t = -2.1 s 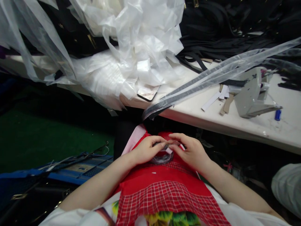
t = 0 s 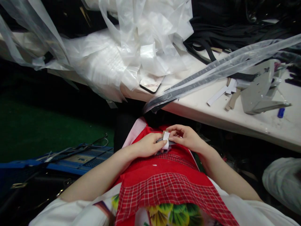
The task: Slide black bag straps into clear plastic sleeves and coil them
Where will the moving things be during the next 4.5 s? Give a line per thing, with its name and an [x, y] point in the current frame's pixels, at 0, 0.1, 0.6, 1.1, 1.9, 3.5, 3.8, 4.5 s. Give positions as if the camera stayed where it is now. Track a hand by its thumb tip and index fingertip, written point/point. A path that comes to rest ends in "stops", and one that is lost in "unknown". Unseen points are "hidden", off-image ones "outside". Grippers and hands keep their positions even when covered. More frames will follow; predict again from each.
coiled black strap in clear sleeve: [162, 144] [162, 144] [164, 149] [164, 147] [156, 140] hidden [179, 124] [172, 123]
white paper strip: [166, 140] [165, 140] [167, 147] [166, 143] [163, 133] hidden [179, 127] [172, 124]
left hand: [168, 142]/[165, 148] [167, 141]/[165, 147] [169, 143]/[166, 151] [173, 149]/[170, 152] [164, 131]/[166, 136] unknown
right hand: [168, 139]/[166, 132] [169, 140]/[167, 134] [165, 139]/[166, 140] [164, 140]/[168, 141] [169, 141]/[162, 131] [276, 111]/[273, 116] [234, 118]/[228, 118] [176, 129]/[175, 134]

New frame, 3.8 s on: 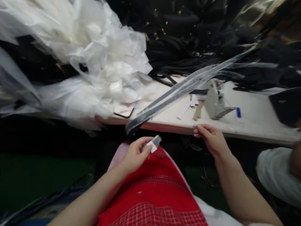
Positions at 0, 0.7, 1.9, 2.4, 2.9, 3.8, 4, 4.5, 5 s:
coiled black strap in clear sleeve: [151, 144] [145, 145] [159, 143] hidden hidden hidden hidden hidden hidden
white paper strip: [152, 147] [145, 146] hidden hidden hidden hidden hidden hidden hidden
black strap in clear plastic sleeve: [176, 96] [176, 96] [176, 96] [176, 96] [176, 96] [152, 110] [139, 128] [144, 128] [102, 157]
left hand: [153, 146]/[154, 141] [145, 146]/[149, 140] unknown
right hand: [196, 128]/[194, 129] [147, 150]/[150, 155] [162, 157]/[161, 150] [233, 102]/[238, 100] [214, 108]/[224, 105] [160, 113]/[155, 112] [152, 127]/[145, 124] [169, 104]/[166, 102] [142, 149]/[145, 155]

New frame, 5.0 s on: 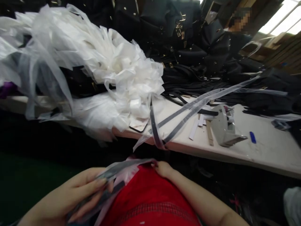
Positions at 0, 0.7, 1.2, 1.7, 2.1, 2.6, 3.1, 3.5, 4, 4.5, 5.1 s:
black strap in clear plastic sleeve: [120, 168] [134, 172] [145, 168] [140, 174] [134, 185] [133, 192] [128, 193] [141, 174] [145, 170] [144, 164] [146, 159]
left hand: [108, 178]/[111, 192] [142, 185]/[134, 196] [134, 189]/[128, 199] [133, 186]/[132, 197] [142, 176]/[140, 187] [141, 183]/[142, 192] [144, 180]/[143, 194] [138, 179]/[140, 192] [141, 171]/[134, 188] [130, 174]/[125, 190] [137, 169]/[139, 175]
right hand: [150, 165]/[153, 171] [152, 165]/[151, 159] [164, 159]/[157, 153] [155, 163]/[147, 157] [146, 169]/[138, 163] [137, 182]/[134, 167] [135, 186]/[134, 171] [145, 172]/[142, 162] [145, 177]/[143, 158] [155, 157]/[146, 155] [164, 148]/[161, 167]

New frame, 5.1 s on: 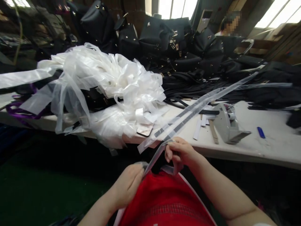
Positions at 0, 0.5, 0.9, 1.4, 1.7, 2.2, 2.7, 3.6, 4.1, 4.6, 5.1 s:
black strap in clear plastic sleeve: [154, 159] [147, 168] [149, 169] [135, 157] [136, 167] [141, 169] [136, 167] [145, 164] [144, 163] [131, 166] [139, 166]
right hand: [167, 146]/[167, 163] [153, 179]/[149, 175] [156, 178]/[155, 185] [142, 191]/[138, 194] [143, 161]/[144, 175] [139, 136]/[136, 129] [146, 180]/[136, 172] [152, 167]/[144, 157] [147, 173]/[143, 165] [147, 168]/[147, 174] [154, 167]/[156, 174]

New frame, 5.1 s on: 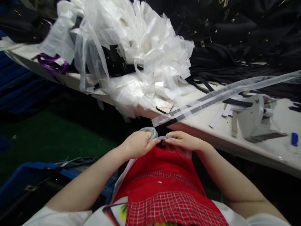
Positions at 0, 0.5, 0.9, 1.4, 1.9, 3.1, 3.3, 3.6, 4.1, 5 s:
black strap in clear plastic sleeve: [151, 134] [158, 134] [162, 136] [167, 141] [174, 161] [173, 159] [172, 159] [171, 159] [169, 162] [172, 165]
white paper strip: [216, 118] [216, 118] [216, 118] [216, 118] [216, 118] [216, 118] [217, 119] [239, 117] [184, 164] [176, 161]
left hand: [162, 141]/[150, 146] [152, 120]/[160, 135] [160, 127]/[165, 143] [164, 128]/[171, 144] [176, 152]/[181, 147] [177, 150]/[180, 155] [175, 148]/[179, 153] [174, 149]/[177, 153] [172, 149]/[176, 154] [175, 158]/[179, 160]
right hand: [166, 139]/[166, 146] [164, 145]/[152, 149] [177, 142]/[175, 136] [173, 140]/[165, 140] [172, 158]/[176, 156] [210, 118]/[214, 123] [210, 121]/[212, 124] [246, 121]/[242, 118] [197, 165]/[196, 166] [178, 156]/[180, 158]

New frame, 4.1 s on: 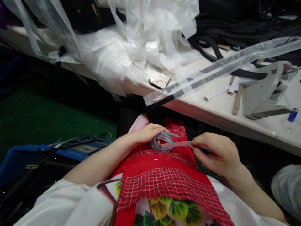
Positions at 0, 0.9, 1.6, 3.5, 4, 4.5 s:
black strap in clear plastic sleeve: [163, 142] [165, 145] [165, 143] [169, 129] [172, 126] [175, 123]
white paper strip: [178, 144] [171, 142] [170, 136] [168, 129] [172, 126] [176, 124]
left hand: [166, 130]/[170, 134] [169, 139]/[173, 140] [169, 139]/[168, 142] [169, 125]/[164, 121] unknown
right hand: [192, 147]/[191, 147] [172, 137]/[174, 138] [168, 133]/[167, 138] outside [296, 111]/[284, 113] [254, 117]/[242, 119]

